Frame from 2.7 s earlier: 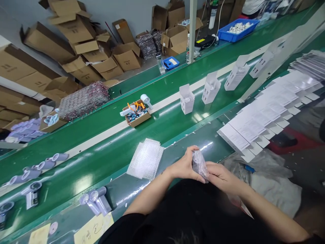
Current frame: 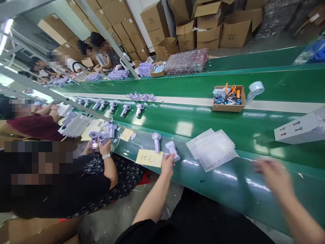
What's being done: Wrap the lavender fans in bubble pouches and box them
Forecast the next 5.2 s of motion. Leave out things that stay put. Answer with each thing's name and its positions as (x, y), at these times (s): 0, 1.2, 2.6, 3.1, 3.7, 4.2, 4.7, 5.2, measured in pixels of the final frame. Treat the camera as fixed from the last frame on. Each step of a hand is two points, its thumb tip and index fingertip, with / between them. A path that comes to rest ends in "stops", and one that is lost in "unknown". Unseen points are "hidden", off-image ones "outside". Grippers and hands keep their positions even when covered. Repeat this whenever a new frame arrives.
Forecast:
lavender handheld fan: (172, 150) (242, 208) (284, 214) (298, 217) (272, 197) outside (317, 164) (309, 153)
bubble wrap pouch: (216, 150) (232, 161) (285, 214) (299, 214) (270, 195) outside (307, 158) (303, 150)
left hand: (175, 155)/(174, 157) (223, 182)/(226, 185) (292, 242)/(302, 199) (304, 202)/(285, 196) (274, 182)/(260, 180) outside (319, 149)/(294, 147) (318, 141)/(297, 143)
right hand: (229, 164)/(226, 161) (239, 194)/(240, 191) (306, 230)/(306, 238) outside outside outside outside outside/(315, 183)

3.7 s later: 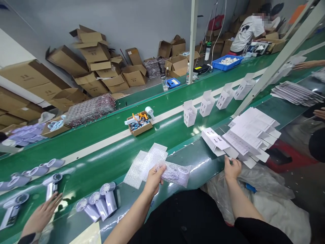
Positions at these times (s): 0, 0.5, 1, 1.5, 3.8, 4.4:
lavender handheld fan: (175, 174) (183, 145) (177, 140) (169, 138) hidden hidden
lavender handheld fan: (109, 197) (109, 197) (109, 197) (109, 197) (109, 197) (125, 194)
bubble wrap pouch: (174, 174) (181, 144) (174, 140) (169, 138) hidden hidden
bubble wrap pouch: (154, 159) hidden hidden hidden (153, 176) (150, 181)
white product box: (215, 141) (211, 137) (199, 137) (193, 144) hidden (134, 143)
left hand: (166, 166)/(166, 169) (169, 139)/(170, 142) (166, 136)/(164, 139) (161, 133)/(160, 138) (151, 183)/(149, 180) (126, 196)/(130, 201)
right hand: (226, 156)/(228, 158) (212, 136)/(212, 135) (203, 144)/(202, 136) (200, 152)/(193, 146) (161, 179)/(159, 170) (148, 176)/(148, 176)

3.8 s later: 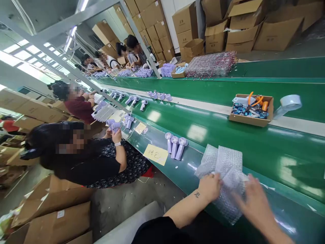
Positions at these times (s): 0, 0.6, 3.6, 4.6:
lavender handheld fan: (181, 147) (195, 161) hidden (271, 205)
lavender handheld fan: (174, 146) (174, 146) (175, 144) (239, 206)
bubble wrap pouch: (230, 182) (222, 180) hidden (272, 209)
bubble wrap pouch: hidden (211, 159) (211, 159) (221, 165)
left hand: (220, 180)/(216, 172) (196, 166)/(195, 170) (178, 149)/(174, 149) (223, 179)/(226, 183)
right hand: (233, 191)/(235, 179) (225, 175)/(222, 172) unknown

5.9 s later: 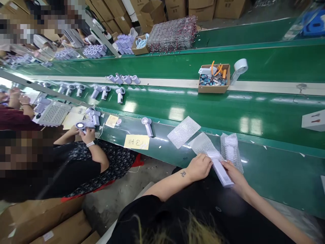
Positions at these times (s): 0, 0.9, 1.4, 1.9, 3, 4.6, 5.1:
lavender handheld fan: (220, 168) (218, 144) stops
lavender handheld fan: (148, 126) (148, 126) (194, 147) (185, 162) (193, 181) (193, 172) (201, 172)
bubble wrap pouch: (205, 146) (216, 146) stops
bubble wrap pouch: (183, 132) (183, 132) (185, 133) (185, 138) (188, 143) (194, 158) (197, 158)
left hand: (212, 164)/(210, 163) (153, 130)/(150, 131) (178, 148)/(180, 148) (177, 147)/(180, 149) (183, 166)/(185, 166) (183, 167)/(183, 168) (192, 197)/(209, 173)
right hand: (219, 161)/(222, 163) (212, 152)/(220, 145) (188, 144)/(189, 143) (178, 162)/(181, 154) (187, 168)/(194, 165) unknown

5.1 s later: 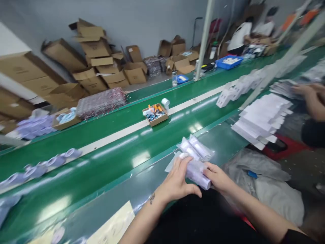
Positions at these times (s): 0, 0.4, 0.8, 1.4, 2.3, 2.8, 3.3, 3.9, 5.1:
lavender handheld fan: (200, 147) (200, 147) (200, 147) (200, 147) (200, 147) (196, 146) (211, 129) (224, 120) hidden
lavender handheld fan: (197, 174) (223, 156) (237, 138) (233, 124) hidden hidden hidden hidden hidden
bubble wrap pouch: (201, 148) (201, 148) (201, 148) (201, 148) (201, 148) (199, 148) (211, 129) (223, 119) hidden
bubble wrap pouch: (187, 169) (222, 154) (238, 138) (233, 124) hidden hidden hidden hidden hidden
white product box: (246, 135) (246, 135) (247, 132) (248, 127) (237, 121) (226, 94) (253, 81) stops
white product box: hidden hidden hidden hidden (246, 132) (246, 132) (246, 132) (228, 127) (222, 95)
left hand: (203, 190)/(198, 163) (226, 163)/(219, 144) (235, 130)/(227, 130) (222, 112)/(217, 115) (240, 135)/(232, 127) (207, 150)/(208, 149) (215, 133)/(212, 127) (226, 117)/(219, 119) (199, 155)/(201, 151)
right hand: (200, 169)/(201, 174) (234, 149)/(233, 152) unknown

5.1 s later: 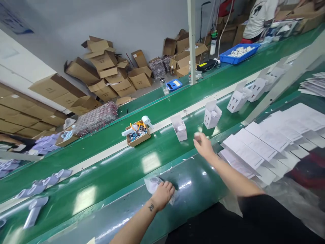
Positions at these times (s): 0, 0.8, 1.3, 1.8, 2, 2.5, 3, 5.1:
lavender handheld fan: (158, 188) (173, 209) (182, 173) (185, 166) (190, 164) (203, 163) (196, 158) hidden
bubble wrap pouch: (158, 188) (171, 217) (179, 177) (183, 167) (190, 165) (204, 165) (195, 159) hidden
white product box: (236, 163) (233, 161) (196, 168) (195, 163) (197, 169) (204, 172) (197, 172) hidden
left hand: (169, 196)/(173, 189) (169, 190)/(164, 186) (172, 163)/(166, 163) (178, 154)/(167, 152) (190, 167)/(187, 158) (196, 173)/(193, 161) (191, 176)/(190, 161) unknown
right hand: (196, 145)/(196, 139) (236, 172)/(238, 169) (199, 183)/(196, 179) (197, 178)/(195, 174) (197, 176)/(194, 171) (198, 174)/(199, 160) (193, 167)/(199, 158) unknown

